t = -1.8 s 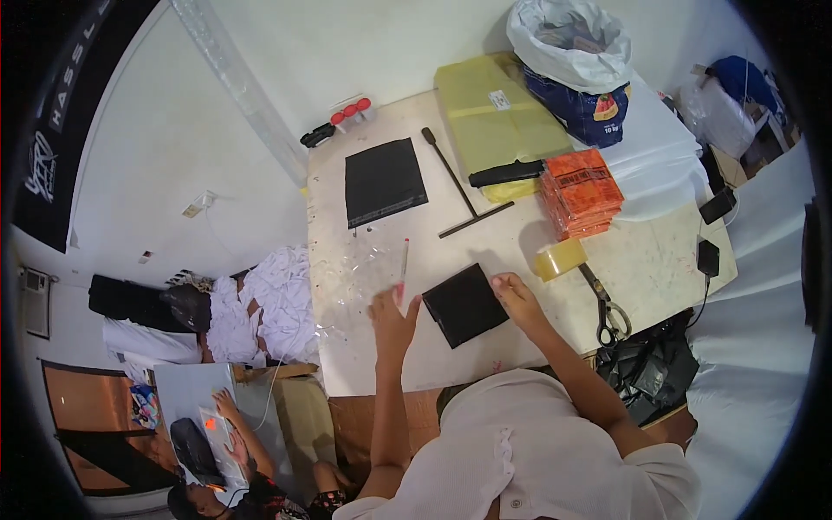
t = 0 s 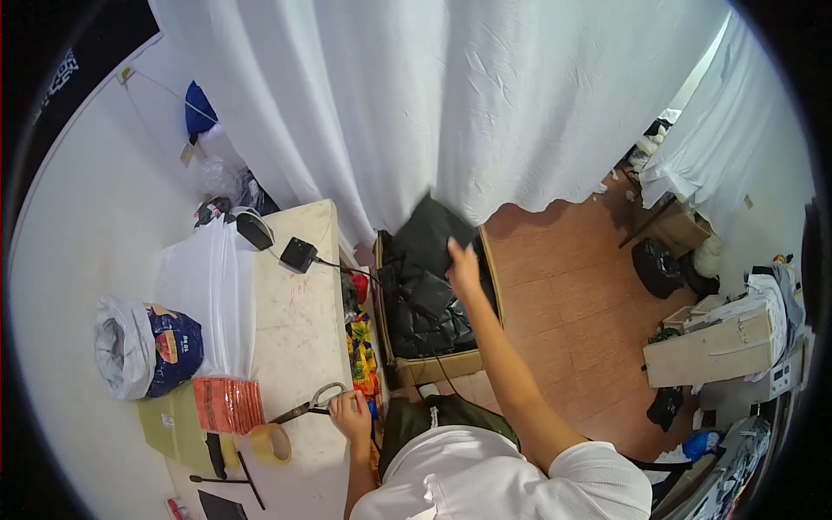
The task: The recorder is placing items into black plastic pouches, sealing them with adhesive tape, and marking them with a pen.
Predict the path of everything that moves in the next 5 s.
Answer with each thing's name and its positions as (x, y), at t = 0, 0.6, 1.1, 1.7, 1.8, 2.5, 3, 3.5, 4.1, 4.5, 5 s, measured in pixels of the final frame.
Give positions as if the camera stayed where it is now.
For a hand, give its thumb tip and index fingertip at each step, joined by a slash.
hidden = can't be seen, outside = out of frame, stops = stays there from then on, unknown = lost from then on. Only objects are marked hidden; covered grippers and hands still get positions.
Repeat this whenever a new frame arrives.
black plastic mailer pouch: (222, 507) (222, 507) (222, 507) (222, 507) (233, 514) outside outside outside outside outside outside
left hand: (369, 384)/(366, 386) (332, 426)/(325, 422) (344, 518)/(334, 519) (346, 501)/(337, 495) (345, 501)/(337, 495) outside outside outside outside stops
right hand: (472, 243)/(471, 239) (361, 345)/(356, 344) (283, 472)/(281, 477) (239, 491)/(242, 479) (242, 494)/(243, 483) outside outside outside outside outside outside

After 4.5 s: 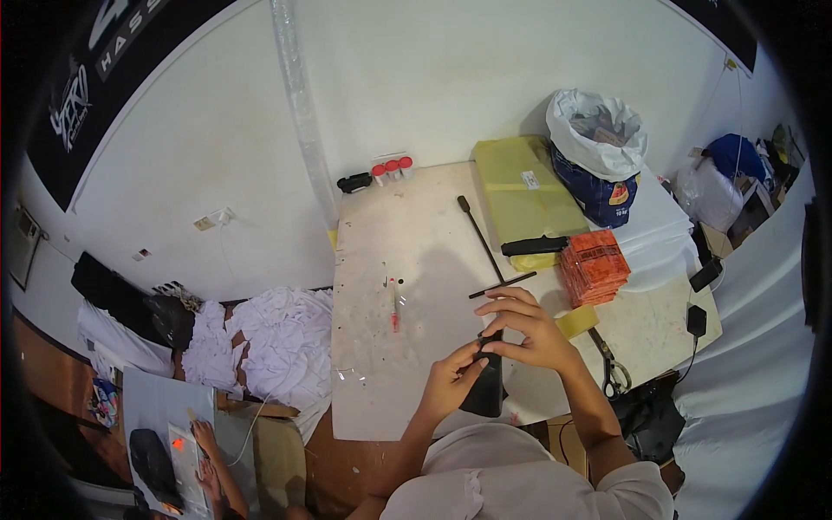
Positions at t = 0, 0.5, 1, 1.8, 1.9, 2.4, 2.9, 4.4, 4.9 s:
black plastic mailer pouch: (486, 380) (502, 383) (500, 383) (494, 362) (499, 374) (505, 379) (500, 380) (485, 373) (472, 373)
left hand: (484, 362)/(483, 342) (496, 368)/(493, 345) (489, 368)/(486, 347) (451, 356)/(448, 344) (459, 359)/(457, 349) (461, 360)/(462, 356) (466, 370)/(468, 365) (457, 360)/(459, 349) (452, 352)/(454, 340)
right hand: (491, 342)/(496, 335) (514, 330)/(518, 323) (500, 353)/(504, 342) (683, 269)/(678, 263) (670, 259)/(665, 253) (406, 360)/(398, 358) (549, 323)/(540, 317) (526, 351)/(533, 339) (510, 385)/(516, 384)

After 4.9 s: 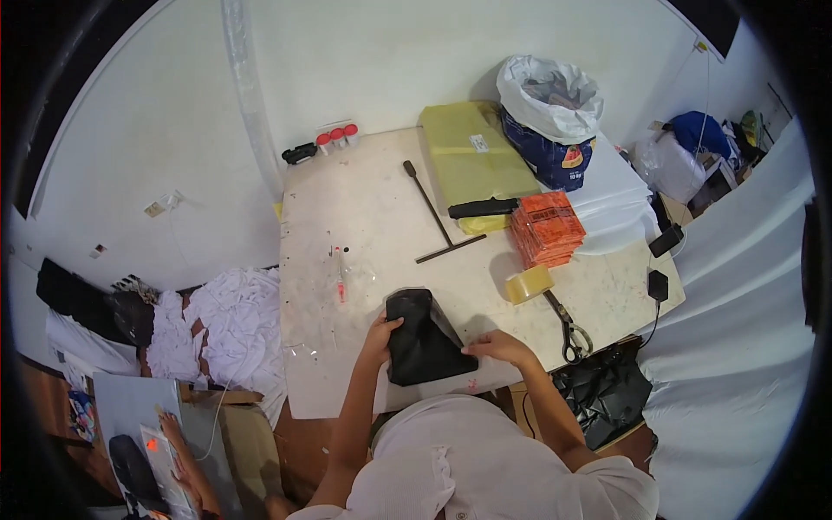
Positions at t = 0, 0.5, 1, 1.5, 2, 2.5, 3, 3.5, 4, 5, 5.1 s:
black plastic mailer pouch: (425, 341) (434, 332) (445, 336) (450, 338) (449, 338) (451, 340) (446, 345) (444, 347) (442, 349) stops
left hand: (403, 320)/(404, 308) (403, 319)/(403, 307) (400, 313)/(400, 303) (398, 297)/(399, 291) (408, 286)/(406, 288) (406, 299)/(404, 301) (401, 305)/(400, 306) (395, 312)/(396, 313) (391, 313)/(393, 315) (389, 323)/(392, 320) (389, 325)/(392, 322)
right hand: (465, 352)/(472, 351) (477, 338)/(478, 333) (481, 367)/(487, 329) (495, 371)/(479, 344) (473, 312)/(461, 286) (470, 300)/(460, 285) (476, 301)/(468, 285) (478, 302)/(475, 293) (481, 303)/(477, 296) (490, 315)/(484, 309) (491, 317)/(485, 311)

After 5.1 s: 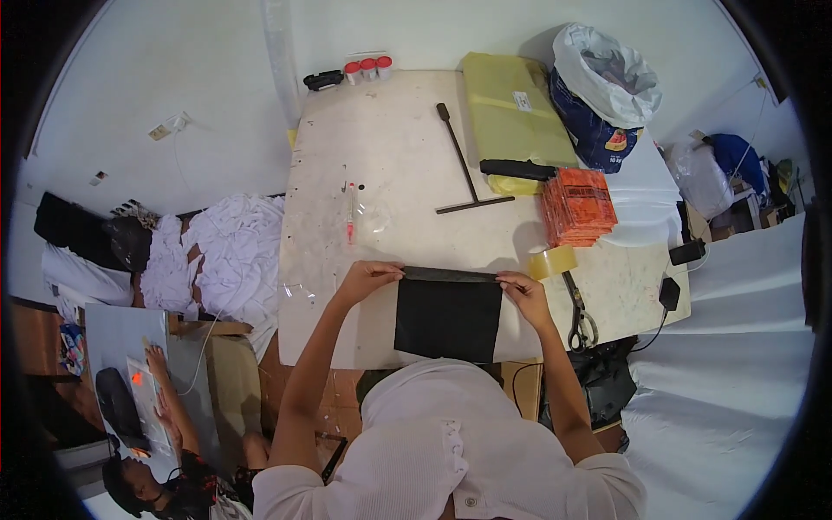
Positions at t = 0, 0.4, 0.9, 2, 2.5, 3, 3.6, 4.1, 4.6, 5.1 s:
black plastic mailer pouch: (447, 315) (448, 316) (449, 315) (453, 315) (445, 302) (429, 277) (428, 274) (429, 281) (434, 274) (438, 272)
left hand: (396, 276)/(400, 272) (396, 282)/(400, 278) (399, 287)/(403, 282) (450, 304)/(451, 273) (451, 303)/(434, 266) (450, 324)/(456, 291) (456, 316)/(455, 300) (462, 318)/(463, 306) (457, 300)/(452, 296) (465, 305)/(456, 301)
right hand: (504, 285)/(499, 278) (504, 295)/(497, 288) (505, 296)/(499, 290) (456, 308)/(466, 277) (492, 303)/(503, 277) (489, 313)/(498, 309) (496, 290)/(498, 286) (478, 293)/(485, 302) (472, 304)/(474, 306) (475, 293)/(477, 301)

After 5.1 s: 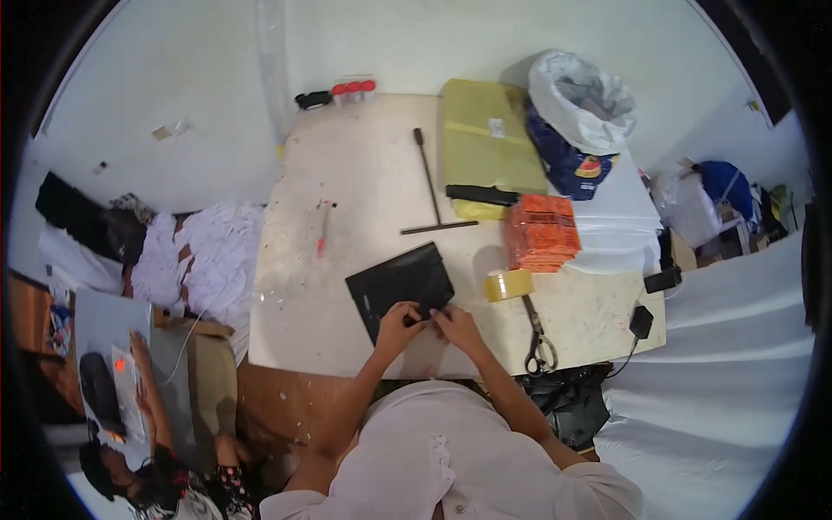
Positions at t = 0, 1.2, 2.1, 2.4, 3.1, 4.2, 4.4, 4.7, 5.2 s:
black plastic mailer pouch: (399, 290) (409, 297) (408, 300) (401, 297) (389, 274) (459, 210) (460, 200) (458, 194) (445, 183)
orange packet in clear wrap: (547, 226) (509, 257) (456, 263) (440, 254) hidden hidden hidden hidden hidden
left hand: (422, 323)/(414, 319) (393, 307)/(391, 307) (406, 316)/(400, 319) (401, 305)/(398, 309) (466, 307)/(472, 292) (374, 207)/(383, 177) (367, 202)/(379, 174) (375, 206)/(385, 185) (367, 210)/(397, 188)
right hand: (433, 313)/(435, 320) (560, 262)/(559, 258) (461, 241)/(476, 233) (448, 231)/(444, 226) (428, 285)/(410, 261) (506, 238)/(470, 216) (495, 240)/(471, 206) (490, 209)/(464, 177) (498, 204)/(492, 175)

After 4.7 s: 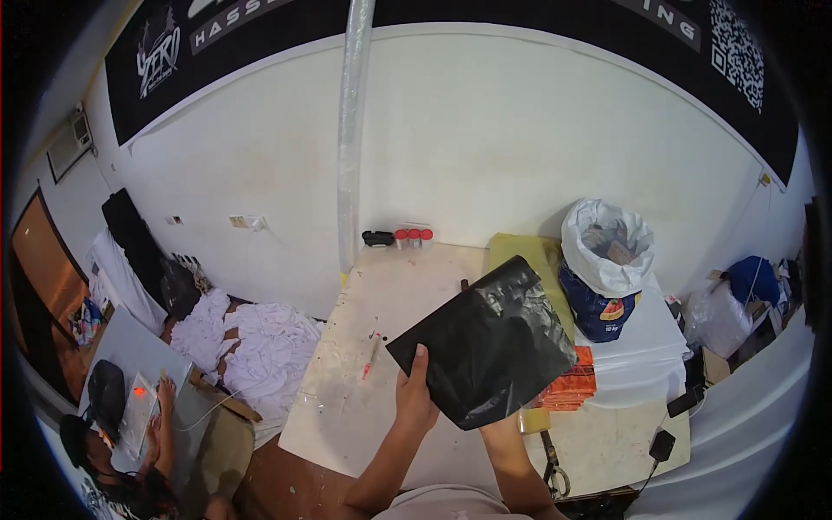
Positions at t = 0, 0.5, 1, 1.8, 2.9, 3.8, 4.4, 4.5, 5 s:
black plastic mailer pouch: (486, 343) (478, 334) (467, 339) (439, 380) (424, 447) stops
left hand: (420, 346)/(431, 330) (414, 348)/(440, 334) (416, 367)/(434, 349) (389, 384)/(411, 373) (389, 436)/(402, 440) (394, 412)/(387, 418) (391, 410)/(391, 413) (390, 410)/(390, 413) (386, 426)/(392, 419)
right hand: (510, 356)/(493, 329) (517, 352)/(517, 328) (526, 360)/(510, 343) (492, 367)/(487, 337) (461, 416)/(449, 419) (464, 417)/(465, 414) (459, 408)/(459, 408) (460, 409)/(461, 409) (469, 425)/(467, 421)

